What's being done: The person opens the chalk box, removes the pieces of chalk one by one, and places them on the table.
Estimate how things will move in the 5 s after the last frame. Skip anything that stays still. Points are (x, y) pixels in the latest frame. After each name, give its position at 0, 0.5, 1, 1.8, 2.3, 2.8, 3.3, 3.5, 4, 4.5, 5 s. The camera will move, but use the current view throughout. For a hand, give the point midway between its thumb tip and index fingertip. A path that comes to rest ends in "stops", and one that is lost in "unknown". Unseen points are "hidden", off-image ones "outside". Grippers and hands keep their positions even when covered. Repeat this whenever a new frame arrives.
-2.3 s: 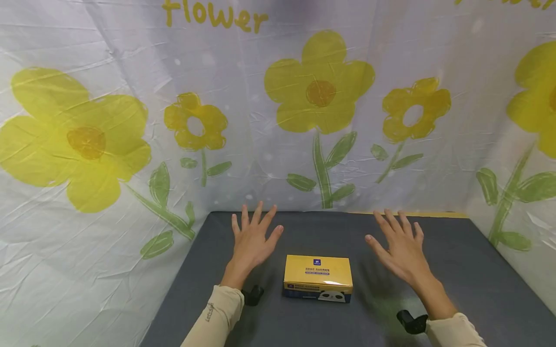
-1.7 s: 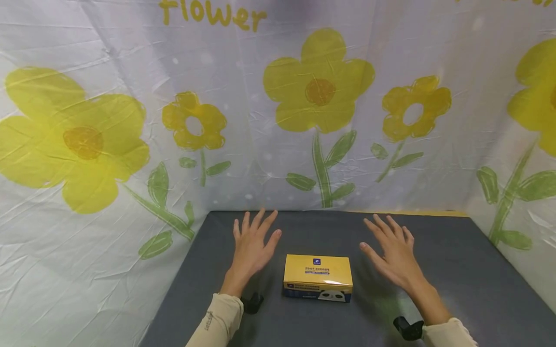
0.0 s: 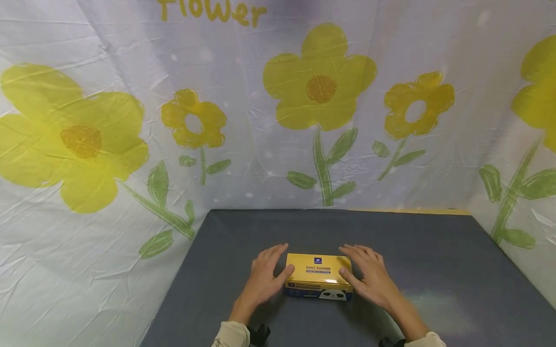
left hand: (286, 255) (292, 264) (291, 265) (291, 267) (292, 267) (292, 269) (292, 270) (291, 270) (290, 269) (287, 264) (287, 264)
right hand: (333, 258) (327, 263) (321, 267) (318, 274) (316, 274) (315, 273) (313, 273) (312, 272) (313, 265) (322, 260) (342, 270)

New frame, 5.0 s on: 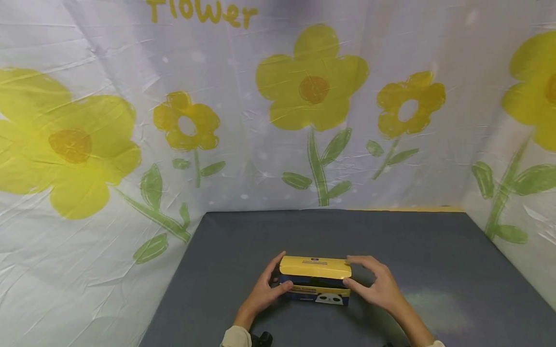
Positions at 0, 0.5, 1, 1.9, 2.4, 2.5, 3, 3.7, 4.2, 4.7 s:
left hand: (283, 265) (284, 265) (284, 266) (283, 266) (284, 264) (286, 264) (296, 265) (278, 252) (270, 266) (276, 272)
right hand: (338, 270) (340, 273) (333, 250) (335, 246) (338, 255) (336, 257) (327, 268) (340, 252) (355, 266) (348, 276)

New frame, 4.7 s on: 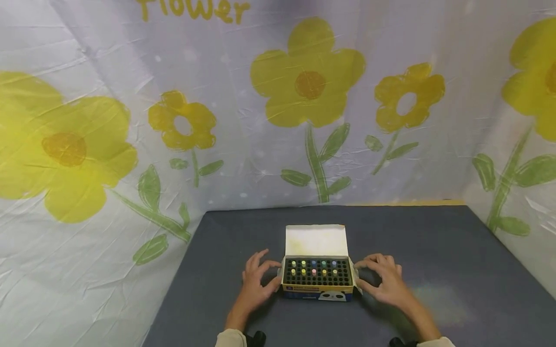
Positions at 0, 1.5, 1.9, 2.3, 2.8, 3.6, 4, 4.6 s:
right hand: (349, 272) (358, 266) (355, 264) (339, 264) (325, 271) (324, 270) (326, 263) (338, 251)

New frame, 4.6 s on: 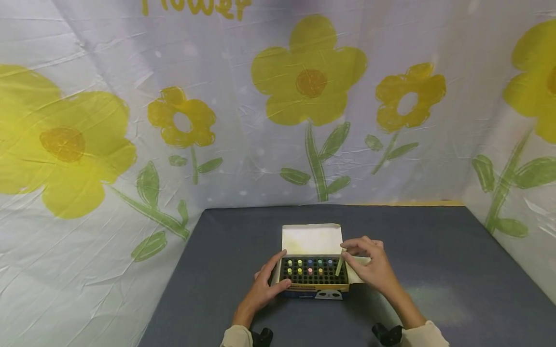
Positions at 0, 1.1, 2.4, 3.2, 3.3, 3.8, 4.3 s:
light green chalk stick: (340, 264) (389, 283) (389, 303) stops
right hand: (337, 250) (379, 265) (375, 285) (375, 272) (375, 267) (360, 258) (333, 259)

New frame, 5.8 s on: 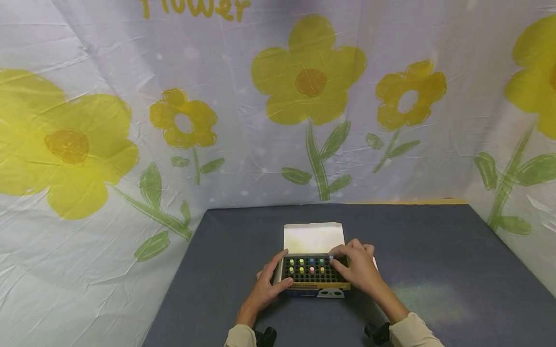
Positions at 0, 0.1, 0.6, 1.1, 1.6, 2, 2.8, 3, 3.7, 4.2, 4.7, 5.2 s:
blue chalk stick: (331, 259) (331, 258) (337, 255) (365, 261) (396, 282) (401, 297) (400, 303) (399, 304) (396, 299) stops
right hand: (325, 258) (325, 256) (334, 245) (360, 246) (386, 263) (388, 278) (383, 286) (383, 286) (379, 265) (355, 259) (327, 265) (316, 270)

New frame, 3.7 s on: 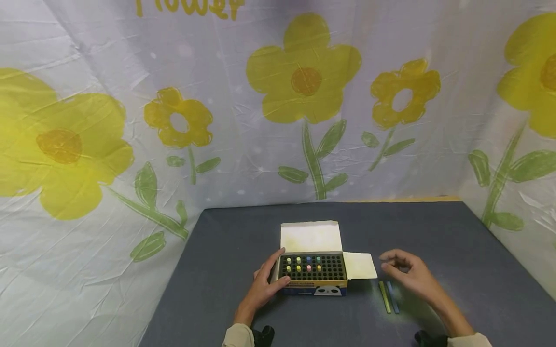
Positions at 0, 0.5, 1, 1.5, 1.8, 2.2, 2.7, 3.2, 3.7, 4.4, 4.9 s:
orange-yellow chalk stick: (320, 268) (320, 268) (320, 268) (320, 268) (319, 268) (318, 265) (321, 261) (343, 255) (381, 263) (401, 295) (401, 297)
right hand: (375, 262) (351, 257) (323, 263) (313, 268) (312, 268) (311, 265) (315, 252) (340, 244) (376, 251) (388, 280) (387, 282)

